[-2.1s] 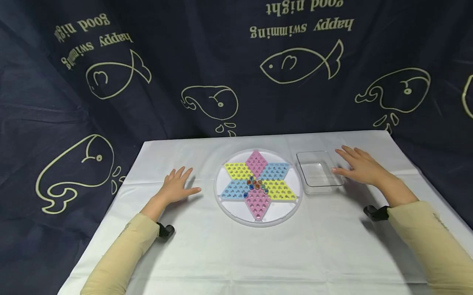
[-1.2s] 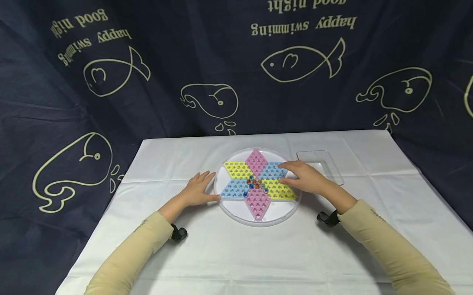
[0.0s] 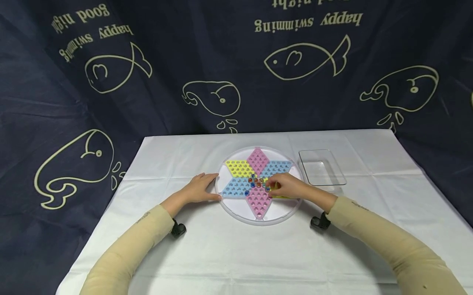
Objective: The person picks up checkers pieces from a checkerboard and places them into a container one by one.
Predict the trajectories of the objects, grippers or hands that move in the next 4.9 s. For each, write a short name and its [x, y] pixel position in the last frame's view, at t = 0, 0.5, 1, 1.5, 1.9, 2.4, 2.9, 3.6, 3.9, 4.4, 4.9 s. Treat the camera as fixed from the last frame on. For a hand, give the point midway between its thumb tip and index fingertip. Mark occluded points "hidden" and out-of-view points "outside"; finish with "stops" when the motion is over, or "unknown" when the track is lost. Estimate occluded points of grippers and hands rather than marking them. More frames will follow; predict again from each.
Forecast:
blue glass marble: [268, 189] [268, 189] [268, 189] [269, 189] [270, 187] [274, 180] [282, 170] [299, 158] [308, 153] [321, 150] [327, 152]
right hand: [272, 192] [272, 192] [271, 193] [274, 194] [274, 191] [278, 183] [285, 172] [304, 159] [313, 155] [325, 152] [331, 153]

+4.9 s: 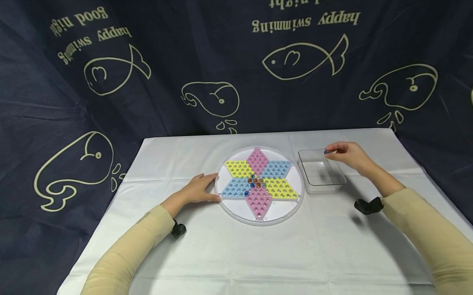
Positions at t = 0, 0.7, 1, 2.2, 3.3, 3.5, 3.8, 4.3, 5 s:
blue glass marble: [327, 152] [332, 155] [318, 188] stops
right hand: [330, 153] [336, 156] [335, 157] [301, 160] [272, 180] [270, 183] [268, 186] [268, 187] [269, 190]

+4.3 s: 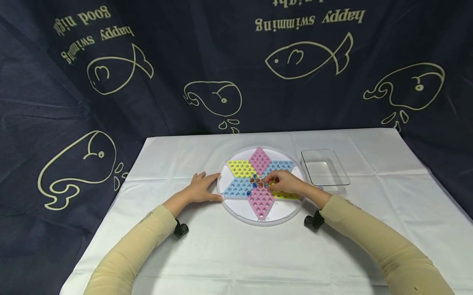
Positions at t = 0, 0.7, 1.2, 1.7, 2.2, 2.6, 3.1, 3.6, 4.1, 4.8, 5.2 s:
teal glass marble: [266, 184] [267, 185] [271, 183] [278, 172] [288, 163] [299, 158] [315, 152] [325, 152] [332, 152] [314, 183] [314, 183]
right hand: [271, 187] [272, 190] [275, 186] [282, 175] [292, 166] [302, 160] [319, 154] [328, 153] [336, 153] [328, 155] [313, 156]

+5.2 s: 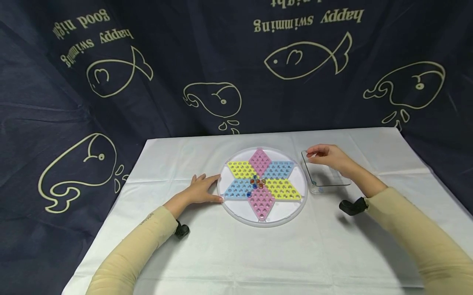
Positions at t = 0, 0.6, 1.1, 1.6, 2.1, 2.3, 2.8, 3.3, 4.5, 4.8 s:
amber glass marble: [263, 181] [263, 181] [263, 181] [263, 181] [263, 182] [263, 181] [265, 181] [268, 176] [282, 164] [288, 159]
right hand: [313, 156] [289, 164] [275, 172] [268, 179] [266, 184] [266, 184] [268, 185] [272, 180] [286, 165] [292, 161]

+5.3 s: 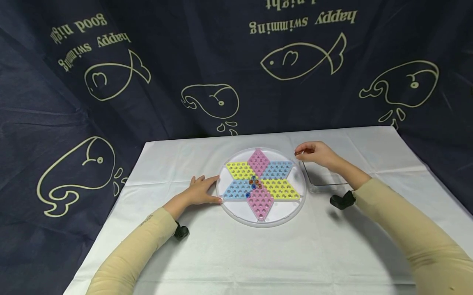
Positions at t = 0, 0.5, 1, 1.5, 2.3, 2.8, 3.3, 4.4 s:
amber glass marble: [297, 153] [307, 151] [316, 151] [323, 153] [328, 157] [312, 181] [312, 181] hidden
right hand: [300, 155] [311, 153] [320, 152] [326, 154] [332, 159] [332, 157] [315, 158] [272, 176]

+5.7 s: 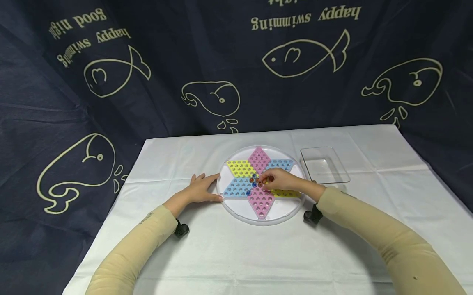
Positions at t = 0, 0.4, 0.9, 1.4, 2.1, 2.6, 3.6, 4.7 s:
orange-red glass marble: [260, 184] [260, 184] [261, 185] [262, 186] [264, 181] [269, 173] [288, 158] [316, 152]
right hand: [265, 186] [265, 187] [266, 188] [267, 190] [269, 184] [273, 176] [292, 161] [319, 154]

